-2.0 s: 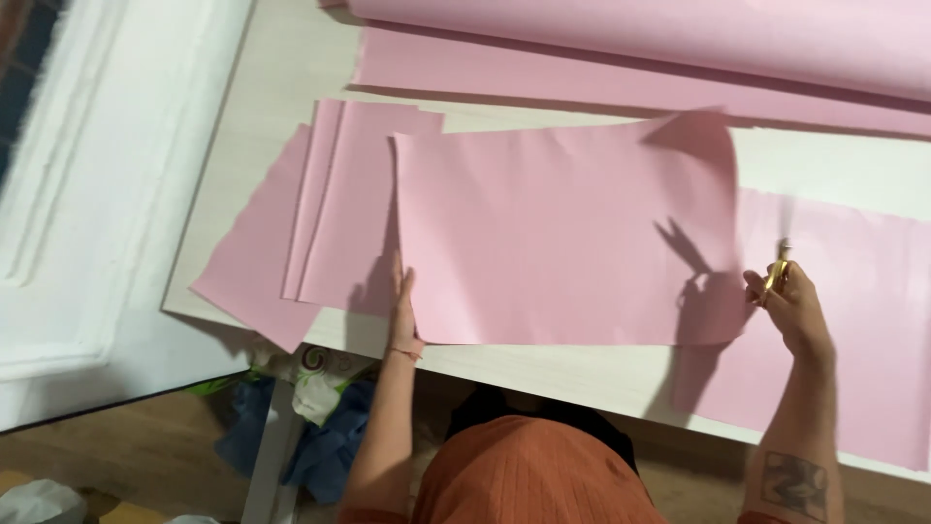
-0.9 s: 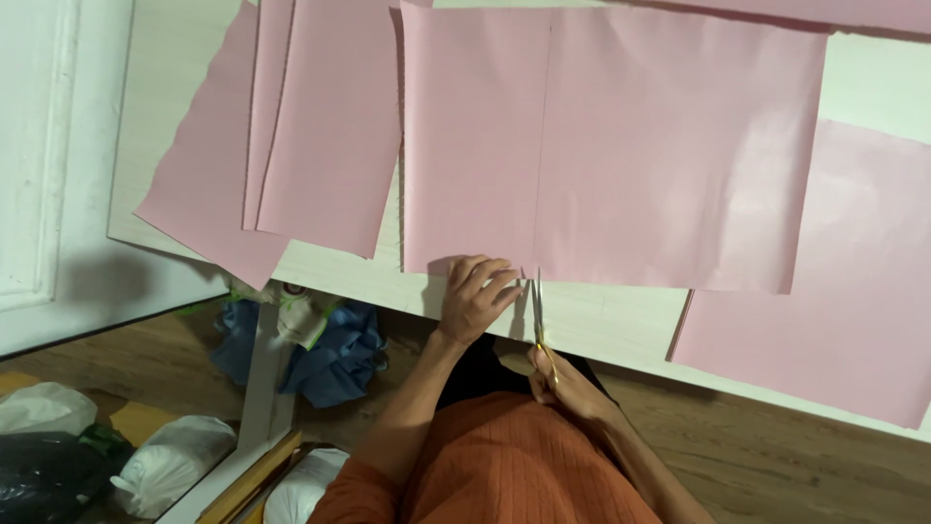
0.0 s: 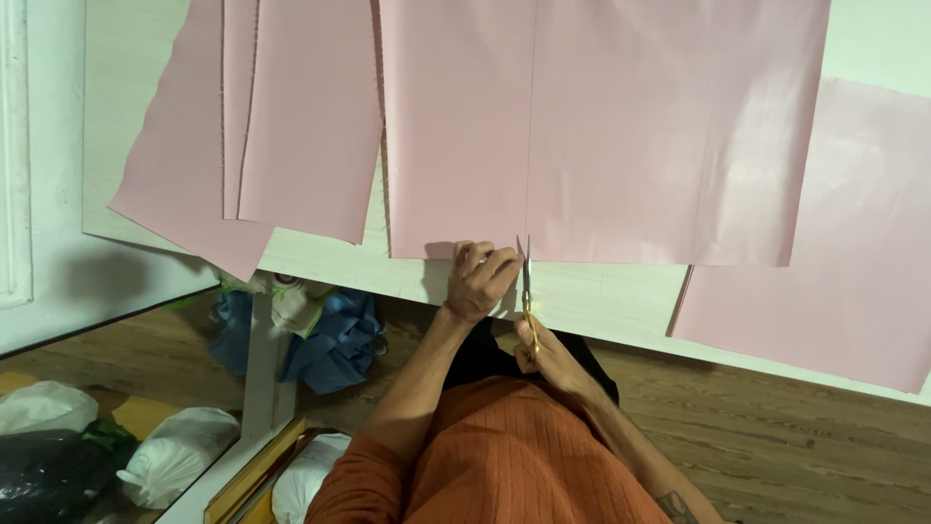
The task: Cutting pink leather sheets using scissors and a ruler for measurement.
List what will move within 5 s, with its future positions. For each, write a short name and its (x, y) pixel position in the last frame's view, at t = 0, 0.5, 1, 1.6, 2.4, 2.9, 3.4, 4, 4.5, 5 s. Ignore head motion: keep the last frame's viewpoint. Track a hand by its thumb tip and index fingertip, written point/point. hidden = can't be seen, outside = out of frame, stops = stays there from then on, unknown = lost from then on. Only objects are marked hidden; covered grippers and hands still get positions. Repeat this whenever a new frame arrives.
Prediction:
gold-handled scissors: (527, 298) (527, 298) (524, 298) (521, 289) (518, 270) (514, 266) (507, 258) (506, 224) (505, 182) (500, 137)
large pink leather sheet: (604, 124) (602, 125) (595, 125) (587, 126) (571, 136) (566, 143) (560, 139) (562, 139) stops
left hand: (523, 265)/(517, 260) (523, 265)/(519, 258) (519, 265)/(517, 258) (516, 275)/(512, 267) (509, 292)/(499, 292) (509, 308)/(508, 273) (512, 318)/(508, 274) (514, 320)/(506, 280) (512, 321)/(496, 296) (514, 319)/(501, 289)
right hand: (522, 322)/(519, 341) (521, 322)/(518, 339) (516, 323)/(513, 337) (515, 312)/(517, 332) (514, 288)/(496, 299) (513, 279)/(497, 301) (504, 275)/(498, 300) (505, 246)/(491, 264) (500, 199)/(495, 223) (500, 150)/(492, 179)

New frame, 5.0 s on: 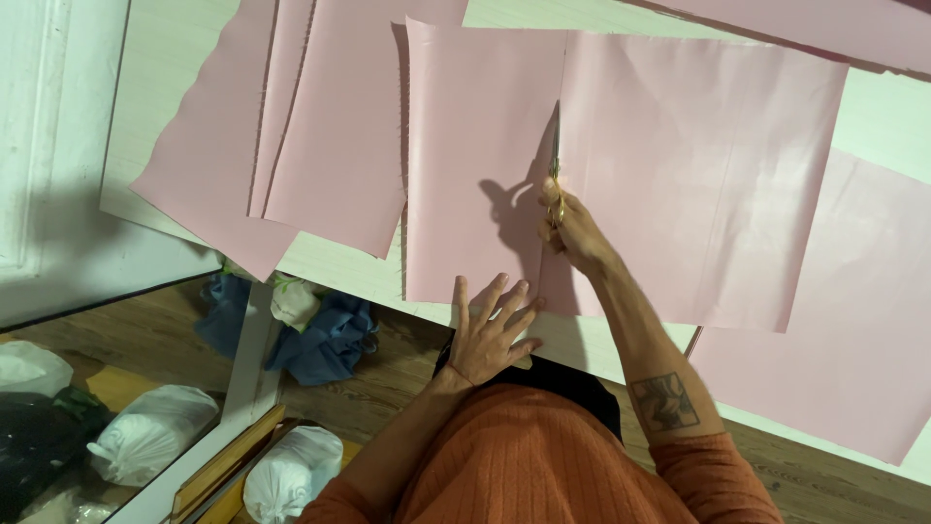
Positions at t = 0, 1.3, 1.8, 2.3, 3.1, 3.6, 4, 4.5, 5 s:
gold-handled scissors: (554, 167) (556, 63) (834, 256) (898, 376) (922, 422) (924, 417) outside (913, 310) (752, 260)
large pink leather sheet: (620, 176) (671, 178) (637, 182) (712, 260) (814, 314) (829, 313) (817, 323) stops
pink leather offcut strip: hidden (460, 167) (390, 160) (376, 153) (376, 153) (376, 153) (376, 153) (408, 159) (548, 180)
left hand: (539, 346)/(528, 314) (529, 333)/(523, 284) (504, 291)/(500, 250) (565, 347)/(574, 306) (625, 388)/(639, 330) (627, 382)/(638, 327) (629, 387)/(641, 327) (481, 249)/(467, 214) (467, 264)/(478, 252)
right hand: (554, 181)/(537, 206) (551, 63)/(550, 108) (760, 258)/(804, 271) (817, 370)/(836, 379) (859, 417)/(875, 425) (858, 408)/(879, 419) (888, 408)/(922, 422) (884, 305)/(862, 291) (714, 268)/(712, 262)

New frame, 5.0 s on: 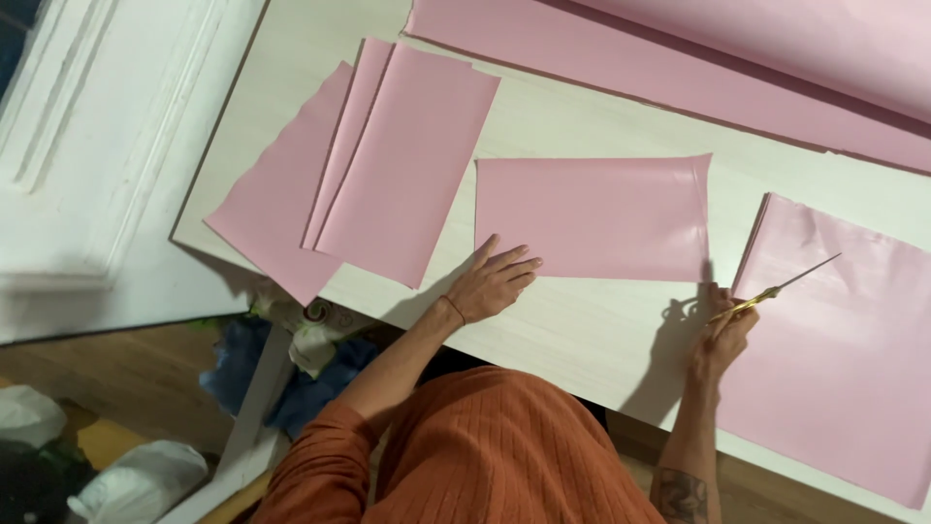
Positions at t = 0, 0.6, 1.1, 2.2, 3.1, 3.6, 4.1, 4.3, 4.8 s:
gold-handled scissors: (771, 293) (809, 285) (663, 243) (708, 244) stops
pink leather offcut strip: (594, 218) (685, 225) stops
stacked narrow pink leather strips: (407, 163) (407, 163) (417, 167) (507, 253) (555, 303) (548, 308) (544, 312) (513, 295) (453, 239)
wavy-edged pink leather piece: (276, 192) (276, 192) (276, 192) (276, 192) (276, 192) (337, 184) (396, 171) (438, 177) (461, 162)
left hand: (519, 288)/(529, 278) (495, 262)/(498, 238) (361, 217)/(325, 182) (472, 266)/(472, 246) (429, 292)/(424, 271) (375, 257)/(361, 231) (380, 248)/(386, 226) (416, 256)/(414, 233) (343, 210)/(331, 191)
right hand: (736, 303)/(732, 300) (777, 295)/(766, 294) (652, 277)/(649, 262) (611, 330)/(642, 299) (653, 312)/(663, 321) (658, 312)/(659, 314) (657, 315)/(658, 309) (636, 294)/(635, 282) (562, 209)/(569, 211)

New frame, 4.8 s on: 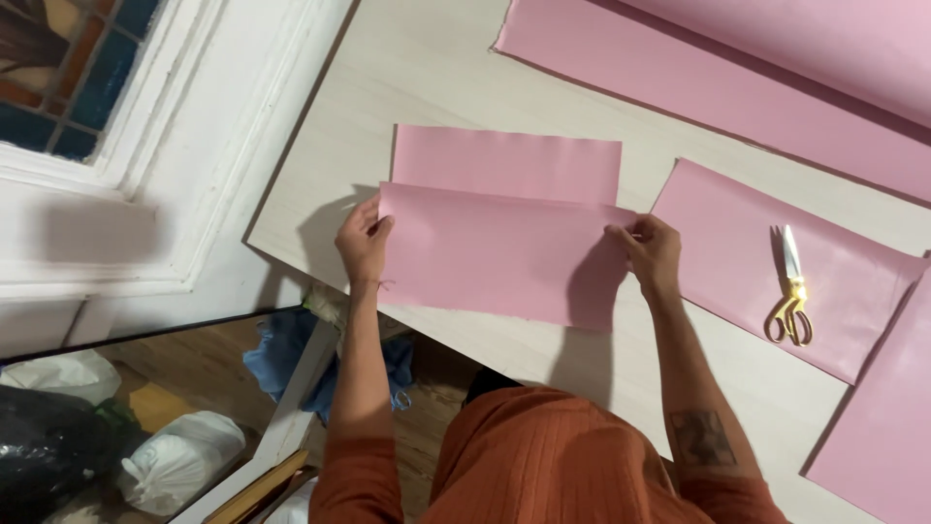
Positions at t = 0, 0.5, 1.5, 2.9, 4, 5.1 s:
stacked narrow pink leather strips: (505, 256) (493, 249) (492, 250) (584, 313) (528, 307) (600, 312)
wavy-edged pink leather piece: (506, 172) (506, 172) (506, 172) (427, 150) (409, 142) (409, 142)
left hand: (392, 220)/(380, 200) (376, 216)/(369, 202) (381, 215)/(372, 192) (361, 226)/(344, 208) (466, 231)/(465, 210) (598, 256)/(625, 253)
right hand: (614, 227)/(621, 229) (602, 208)/(615, 209) (600, 211)/(617, 209) (707, 314)/(712, 315) (646, 313)/(642, 300) (741, 307)/(732, 303)

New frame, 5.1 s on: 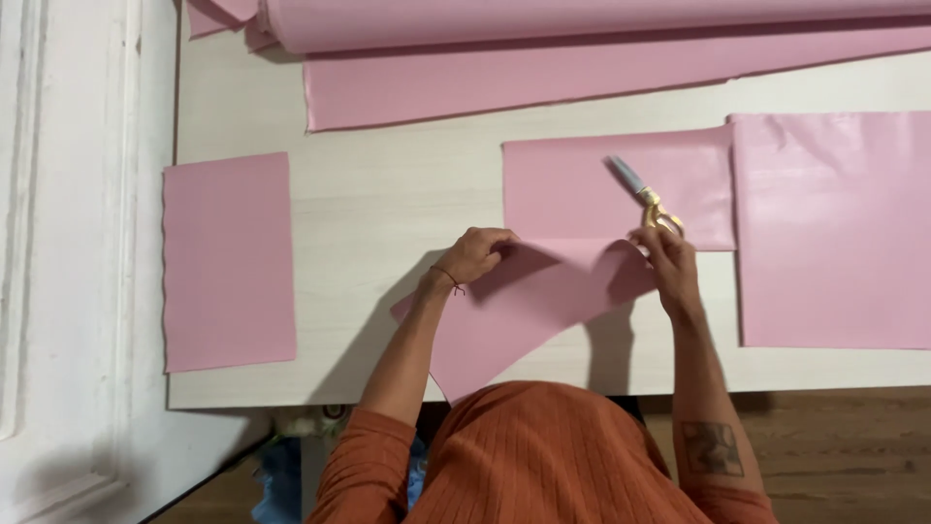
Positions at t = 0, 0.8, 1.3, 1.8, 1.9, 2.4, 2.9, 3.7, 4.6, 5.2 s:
gold-handled scissors: (649, 199) (682, 232) (691, 243) stops
pink leather offcut strip: (614, 189) (514, 193) (509, 201) (504, 213) (506, 208) (470, 251) (431, 252) (353, 247) stops
stacked narrow pink leather strips: (524, 303) (466, 324) (489, 339) (487, 335) (480, 328) (556, 242) (564, 254) (549, 252) (590, 251) (605, 249)
left hand: (496, 255)/(519, 241) (453, 282)/(460, 274) (508, 313)/(519, 312) (485, 294)/(496, 291) (467, 282)/(475, 276) (524, 205)/(512, 195) (429, 242)/(412, 211) (509, 278)/(495, 239) (509, 246)/(510, 213) (551, 239)/(548, 196)
right hand: (636, 239)/(629, 239) (666, 255)/(687, 242) (599, 213)/(632, 175) (585, 186)/(596, 174) (588, 189)/(598, 177) (623, 213)/(622, 203) (610, 244)/(619, 229) (595, 231)/(603, 222) (594, 244)/(609, 223) (551, 320)/(566, 256)

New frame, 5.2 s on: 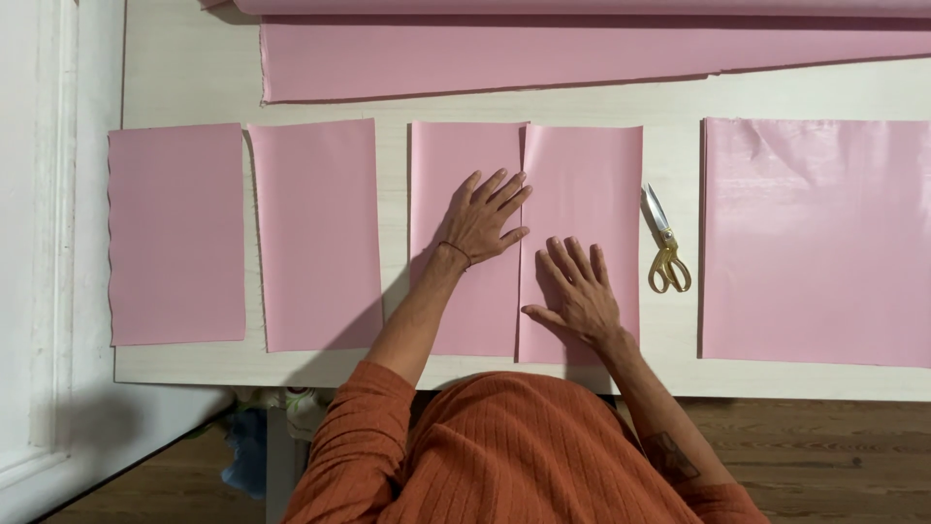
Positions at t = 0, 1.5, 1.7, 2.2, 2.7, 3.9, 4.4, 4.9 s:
left hand: (529, 230)/(527, 185) (537, 237)/(535, 162) (537, 237)/(534, 162) (538, 236)/(535, 160) (537, 234)/(535, 160) (533, 206)/(512, 134) (426, 255)/(375, 220) (452, 257)/(406, 226)
right hand: (525, 314)/(543, 248) (514, 361)/(527, 288) (517, 360)/(526, 287) (519, 365)/(525, 288) (517, 364)/(525, 287) (895, 329)/(916, 332) outside outside

